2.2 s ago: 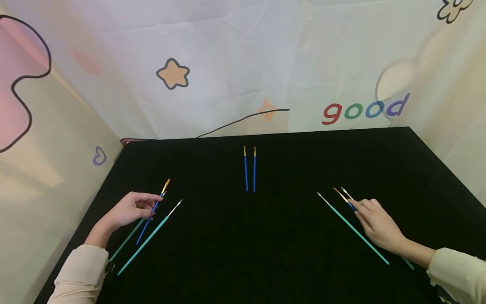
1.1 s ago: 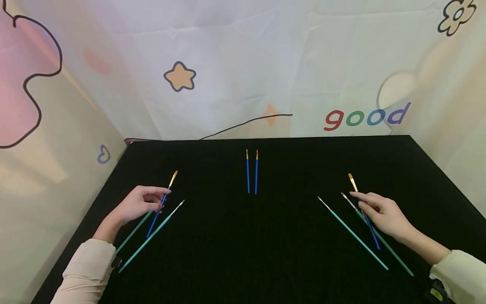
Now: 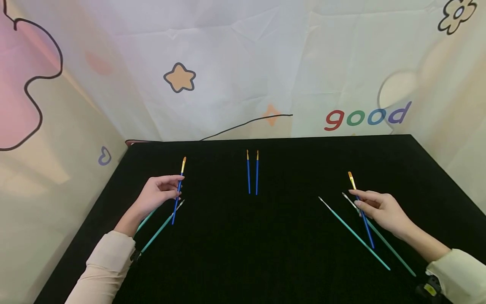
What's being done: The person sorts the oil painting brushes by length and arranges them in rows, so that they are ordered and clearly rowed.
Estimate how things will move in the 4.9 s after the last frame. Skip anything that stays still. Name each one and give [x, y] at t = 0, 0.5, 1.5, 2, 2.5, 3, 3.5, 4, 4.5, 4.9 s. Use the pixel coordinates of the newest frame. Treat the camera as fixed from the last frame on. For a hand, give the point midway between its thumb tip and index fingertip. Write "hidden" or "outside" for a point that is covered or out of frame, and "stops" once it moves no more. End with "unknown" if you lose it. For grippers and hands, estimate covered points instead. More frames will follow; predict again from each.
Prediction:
short blue paintbrush: [178, 191] [189, 181] [206, 170] [211, 169] [217, 165] [221, 162] [226, 162] [228, 164] [230, 165] [235, 166]
short blue paintbrush: [362, 210] [362, 209] [362, 199] [363, 193] [359, 190] [357, 188] stops
left hand: [189, 183] [198, 173] [213, 163] [218, 161] [223, 158] [226, 157] [230, 157] [232, 159] [235, 161] [239, 161]
right hand: [348, 194] [348, 193] [348, 184] [348, 177] [346, 174] [345, 173] [343, 174] stops

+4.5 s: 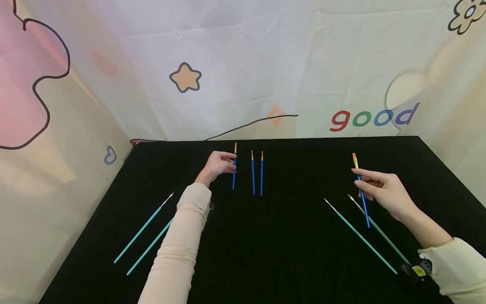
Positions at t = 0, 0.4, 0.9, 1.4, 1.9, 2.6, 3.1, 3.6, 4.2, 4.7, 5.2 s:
short blue paintbrush: [235, 165] [240, 166] [243, 169] [244, 171] stops
short blue paintbrush: [361, 190] [361, 189] [360, 190] [353, 187] [346, 186] [320, 177] [306, 172] [298, 168] [290, 167] [282, 167] [277, 168]
left hand: [239, 161] [243, 161] [247, 164] [248, 166] [248, 167] [248, 172] stops
right hand: [348, 175] [347, 175] [346, 175] [340, 172] [334, 171] [311, 163] [298, 158] [291, 156] [283, 155] [276, 156] [273, 157]

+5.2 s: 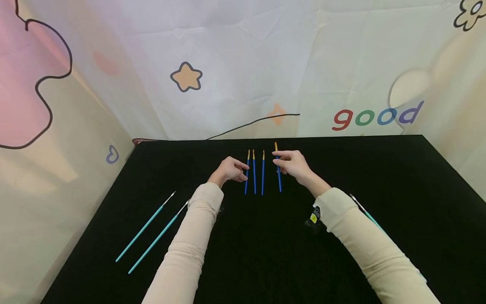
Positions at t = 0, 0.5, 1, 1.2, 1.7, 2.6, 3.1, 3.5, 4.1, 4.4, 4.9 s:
left hand: [251, 172] [250, 172] [250, 172] [250, 172] [251, 172] [251, 170] [249, 166] [246, 166] [244, 167] [240, 167] [232, 171]
right hand: [274, 156] [273, 158] [272, 160] [270, 160] [271, 162] [272, 162] [275, 163] [279, 163] [286, 164] [292, 166] [296, 168]

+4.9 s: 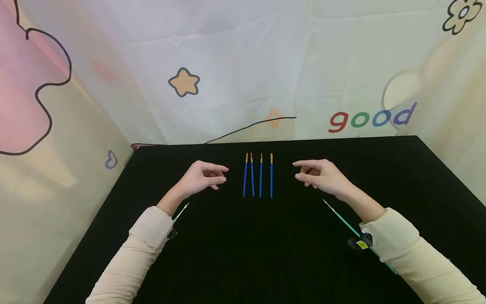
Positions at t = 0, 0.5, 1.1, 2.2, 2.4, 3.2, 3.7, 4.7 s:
long teal paintbrush: [174, 221] [174, 221] [174, 221] [174, 221] [174, 221] [174, 221] [174, 221] [162, 245]
left hand: [230, 174] [222, 178] [215, 186] [192, 207] [189, 209] [182, 217] [180, 222] [179, 225]
right hand: [293, 170] [300, 175] [315, 183] [330, 203] [332, 205] [335, 209] [339, 211] [338, 212]

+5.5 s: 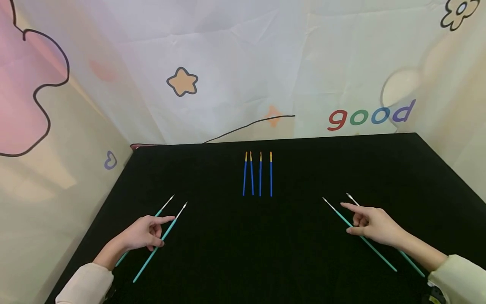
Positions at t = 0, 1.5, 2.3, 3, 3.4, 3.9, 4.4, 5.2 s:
long teal paintbrush: [160, 241] [160, 238] [173, 233] [176, 232] [181, 232] [188, 226] [197, 226] [213, 229]
left hand: [178, 225] [177, 222] [186, 218] [189, 218] [194, 216] [200, 212] [207, 210] [221, 212]
right hand: [338, 212] [343, 219] [345, 222] [346, 218] [348, 213] [347, 211] [345, 210] [343, 209]

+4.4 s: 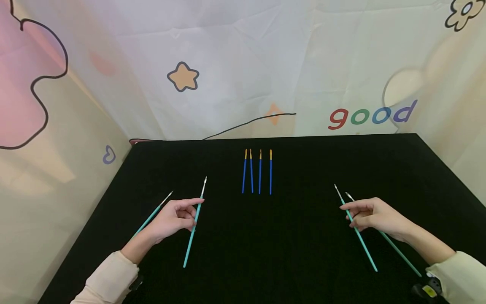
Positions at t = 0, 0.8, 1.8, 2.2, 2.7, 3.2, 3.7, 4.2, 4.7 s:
long teal paintbrush: [195, 222] [211, 225] [224, 233] [226, 235] [230, 241] stops
long teal paintbrush: [356, 228] [354, 227] [349, 223] [346, 222] [338, 221] [324, 227] [303, 233] [293, 233] [286, 233]
left hand: [206, 207] [220, 209] [232, 216] [234, 219] [239, 225] stops
right hand: [344, 210] [341, 209] [337, 206] [334, 205] [327, 205] [313, 210] [295, 215] [286, 215] [279, 216]

